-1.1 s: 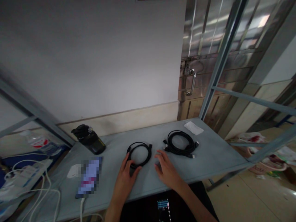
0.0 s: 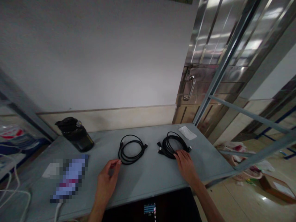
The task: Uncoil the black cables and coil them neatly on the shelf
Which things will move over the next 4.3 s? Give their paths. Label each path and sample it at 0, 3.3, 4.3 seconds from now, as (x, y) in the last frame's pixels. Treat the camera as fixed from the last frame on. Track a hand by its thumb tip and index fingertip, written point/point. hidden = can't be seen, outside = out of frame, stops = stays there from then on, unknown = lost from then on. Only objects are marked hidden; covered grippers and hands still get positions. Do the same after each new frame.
black cable: (174, 145) (151, 195) (128, 195)
right hand: (175, 155)/(173, 155) (207, 178)/(199, 180) outside

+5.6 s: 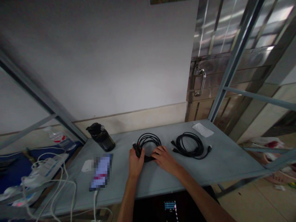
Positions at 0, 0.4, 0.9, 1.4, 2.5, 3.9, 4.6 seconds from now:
left hand: (143, 149)/(140, 145) (141, 149)/(135, 143) (148, 152)/(149, 149) (154, 156)/(152, 156) (140, 150)/(137, 145) (147, 153)/(146, 151) (147, 153)/(148, 154)
right hand: (153, 161)/(151, 159) (153, 161)/(150, 157) (152, 160)/(151, 157) (157, 155)/(154, 150) (152, 163)/(154, 143) (160, 152)/(157, 148) (188, 156)/(187, 152)

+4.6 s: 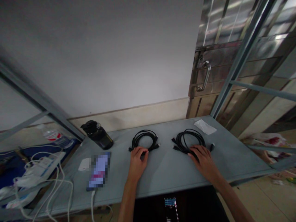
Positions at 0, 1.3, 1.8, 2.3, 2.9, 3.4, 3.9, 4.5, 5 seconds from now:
black cable: (190, 142) hidden (207, 131) (213, 123) (222, 111) (221, 111) (221, 115) (231, 110) (236, 109)
left hand: (147, 152)/(148, 152) (146, 152)/(147, 154) (146, 152)/(147, 154) (146, 152)/(147, 154) (146, 152)/(147, 153) (146, 152)/(147, 153) (146, 152)/(147, 153) (146, 152)/(147, 153) (194, 162)/(190, 151)

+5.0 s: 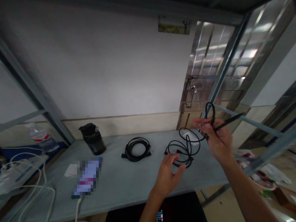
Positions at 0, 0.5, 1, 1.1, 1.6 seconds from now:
black cable: (209, 123) (225, 133) (231, 138) (230, 138) (246, 135)
left hand: (182, 165)/(179, 156) (178, 138)/(180, 142) (172, 126)/(173, 128) (181, 126)/(181, 128) (189, 147)/(188, 147)
right hand: (206, 125)/(206, 124) (229, 137)/(227, 134) (240, 146)/(232, 140) (236, 147)/(226, 142) (239, 142)/(227, 136)

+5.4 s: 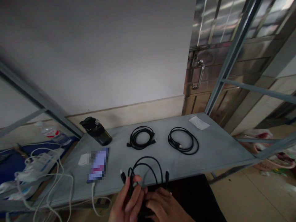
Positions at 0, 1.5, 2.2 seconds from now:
black cable: (145, 176) (150, 160) (153, 165)
left hand: (133, 180)/(136, 178) (139, 160)/(133, 154) (140, 157)/(142, 147)
right hand: (143, 217)/(141, 207) (180, 150)/(182, 143) (178, 151)/(181, 147)

